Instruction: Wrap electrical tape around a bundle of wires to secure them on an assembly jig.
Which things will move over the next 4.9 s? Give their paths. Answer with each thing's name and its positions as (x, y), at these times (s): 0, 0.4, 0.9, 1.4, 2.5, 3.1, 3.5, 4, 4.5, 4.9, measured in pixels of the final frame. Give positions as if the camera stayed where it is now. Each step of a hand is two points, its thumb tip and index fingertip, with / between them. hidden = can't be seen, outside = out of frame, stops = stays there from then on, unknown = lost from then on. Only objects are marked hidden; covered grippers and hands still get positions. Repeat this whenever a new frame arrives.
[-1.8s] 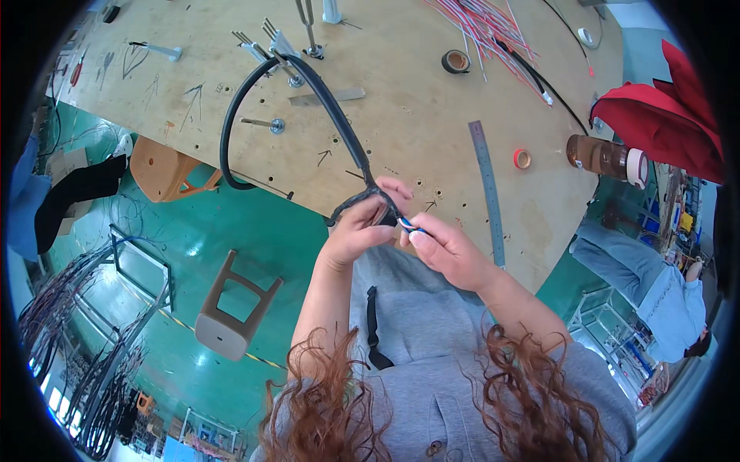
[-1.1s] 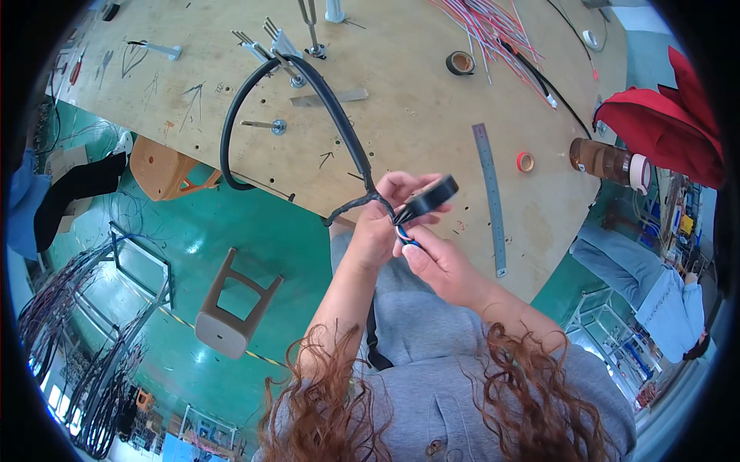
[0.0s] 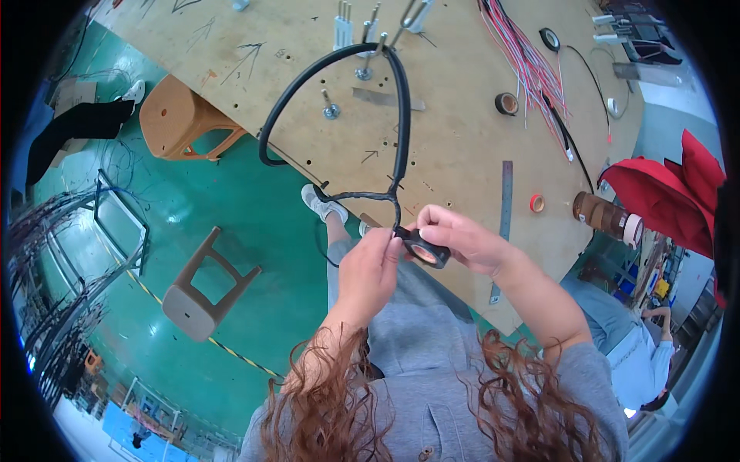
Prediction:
black electrical tape roll: (427, 249) (391, 253) (353, 257) (384, 254) (380, 249) (417, 272) (420, 248) (370, 241) (394, 281) (428, 250)
left hand: (397, 241)/(395, 240) (383, 248)/(389, 250) (378, 254)/(395, 249) (378, 255)/(374, 237) (393, 254)/(409, 264) (397, 269)/(403, 270) (392, 268)/(411, 284) (388, 263)/(401, 253) (394, 277)/(395, 262) (387, 274)/(402, 275)
right hand: (427, 228)/(423, 238) (424, 260)/(408, 242) (401, 270)/(379, 242) (399, 261)/(393, 238) (399, 247)/(378, 230) (418, 296)/(433, 282) (427, 242)/(422, 246) (400, 239)/(394, 224) (392, 311)/(399, 287) (429, 266)/(439, 254)

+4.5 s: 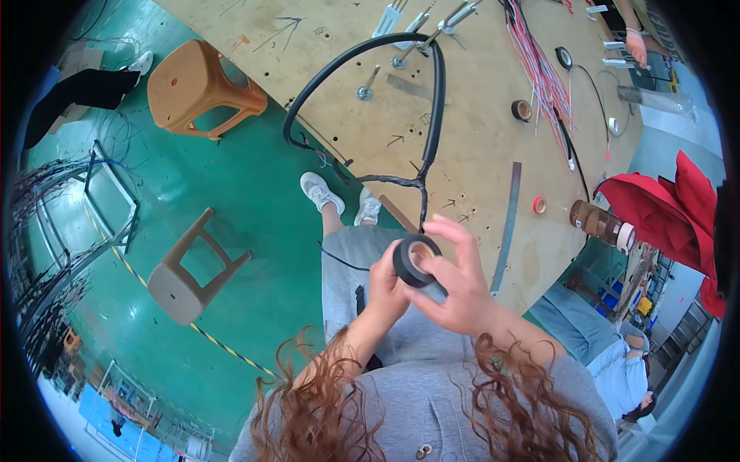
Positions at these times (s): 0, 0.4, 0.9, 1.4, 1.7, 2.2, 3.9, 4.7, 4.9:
black electrical tape roll: (416, 260) (447, 234) (382, 235) (392, 242) (453, 252) hidden (419, 228) (422, 225) (429, 226)
black branched wire harness: (429, 156) (426, 156) (419, 155) (424, 157) (430, 159) (425, 159) (409, 158) stops
long steel ruler: (509, 226) (509, 226) (509, 226) (509, 226) (509, 226) (509, 226) (431, 250) (505, 243) (496, 212)
left hand: (410, 259)/(413, 244) (407, 254)/(419, 257) (405, 249)/(427, 257) (411, 257)/(418, 259) (417, 254)/(428, 255) (412, 249)/(423, 260) (413, 241)/(424, 252) (407, 249)/(420, 245) (413, 252)/(427, 250)
right hand: (411, 290)/(422, 265) (447, 249)/(455, 239) (411, 233)/(398, 225) (405, 255)/(406, 235) (447, 265)/(460, 257) (420, 245)/(408, 229) (438, 324)/(436, 336) (497, 275)/(503, 262) (486, 266)/(498, 252)

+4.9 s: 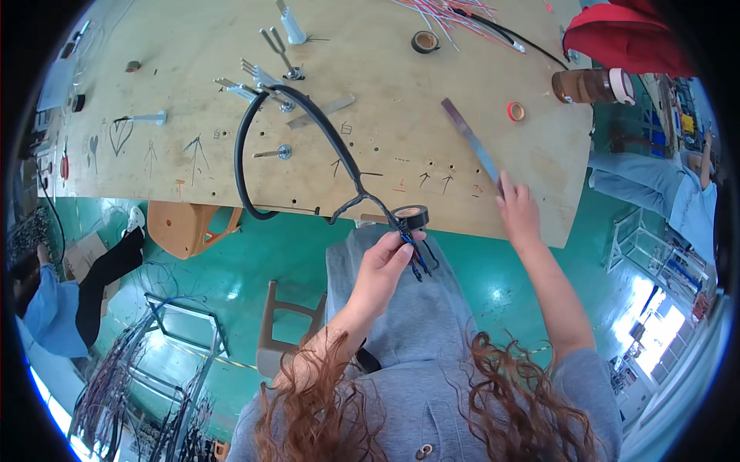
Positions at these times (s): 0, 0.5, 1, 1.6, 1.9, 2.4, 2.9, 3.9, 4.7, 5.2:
black electrical tape roll: (410, 217) (408, 226) (387, 224) (420, 250) (432, 250) (415, 232) (422, 182) (423, 241) (417, 271) (418, 209)
long steel ruler: (478, 148) (481, 163) stops
left hand: (410, 249)/(422, 238) (393, 254)/(394, 253) (391, 256)/(382, 267) (410, 248)/(398, 258) (415, 254)/(403, 251) (421, 247)/(411, 239) (420, 222)/(426, 220) (407, 239)/(407, 242) (406, 231)/(405, 229) (409, 227)/(412, 225)
right hand: (503, 202)/(506, 181) (432, 246)/(441, 239) (419, 249)/(405, 198) (423, 269)/(411, 233) (429, 223)/(423, 233) (431, 235)/(428, 232) (429, 212)/(441, 218) (413, 264)/(409, 230) (412, 247)/(417, 235) (434, 220)/(425, 249)

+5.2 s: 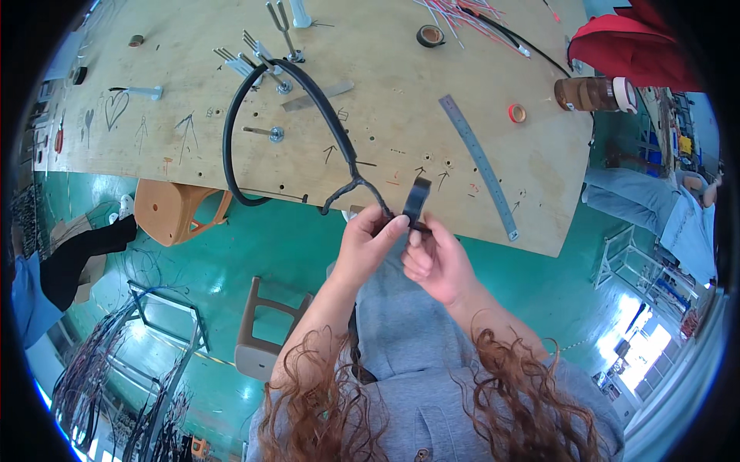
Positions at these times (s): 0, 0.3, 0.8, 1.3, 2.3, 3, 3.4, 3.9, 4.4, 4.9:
black electrical tape roll: (416, 199) (411, 224) (398, 260) (414, 225) (429, 246) (449, 186) (458, 158) stops
left hand: (405, 220)/(408, 219) (402, 211)/(402, 226) (396, 227)/(397, 223) (396, 227)/(404, 224) (390, 233)/(403, 253) (400, 245)/(407, 250) (405, 232)/(395, 242) (371, 239)/(369, 265) (383, 229)/(394, 231) (378, 232)/(385, 244)
right hand: (431, 215)/(421, 244) (408, 242)/(422, 219) (404, 259)/(398, 240) (428, 225)/(421, 246) (429, 223)/(413, 236) (451, 149)/(448, 147) (411, 248)/(409, 262) (438, 187)/(460, 222) (408, 260)/(394, 273) (401, 268)/(400, 254)

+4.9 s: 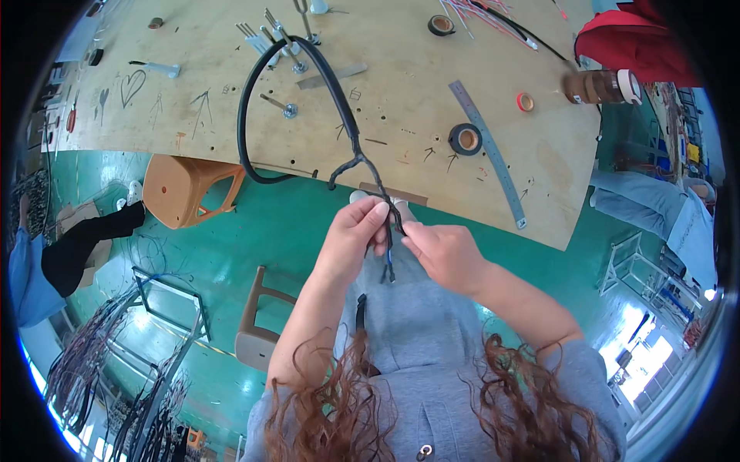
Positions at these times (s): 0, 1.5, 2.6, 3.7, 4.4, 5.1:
long steel ruler: (491, 150) (474, 127) (470, 201) (477, 200) (475, 182) (518, 135)
left hand: (384, 205)/(391, 218) (424, 207)/(436, 208) (445, 201)/(451, 214) (450, 207)/(468, 209) (452, 197)/(476, 192) (456, 228)/(463, 238)
right hand: (407, 244)/(406, 229) (504, 182)/(510, 175) (517, 242)/(506, 220) (532, 239)/(513, 222) (528, 236)/(513, 214) (432, 200)/(435, 211)

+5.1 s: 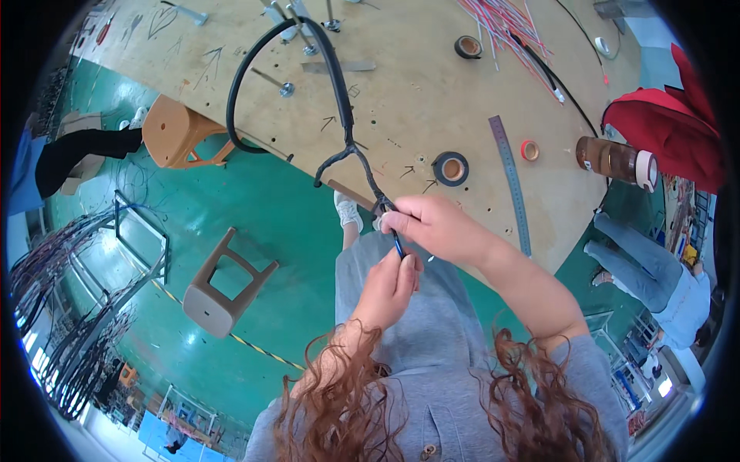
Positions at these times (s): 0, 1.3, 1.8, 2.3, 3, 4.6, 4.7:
black branched wire harness: (346, 121) (333, 127) (339, 128) (349, 122) (333, 122) (324, 129) (323, 125)
left hand: (409, 255)/(414, 267) (397, 266)/(390, 271) (353, 193)/(362, 203) (369, 194)/(386, 204) (315, 170)/(302, 170) (320, 150)/(308, 166) (321, 148)/(306, 158)
right hand: (391, 220)/(393, 232) (356, 202)/(361, 226) (388, 217)/(388, 207) (427, 184)/(422, 175) (365, 162)/(390, 157) (320, 198)/(336, 188) (314, 198)/(333, 192)

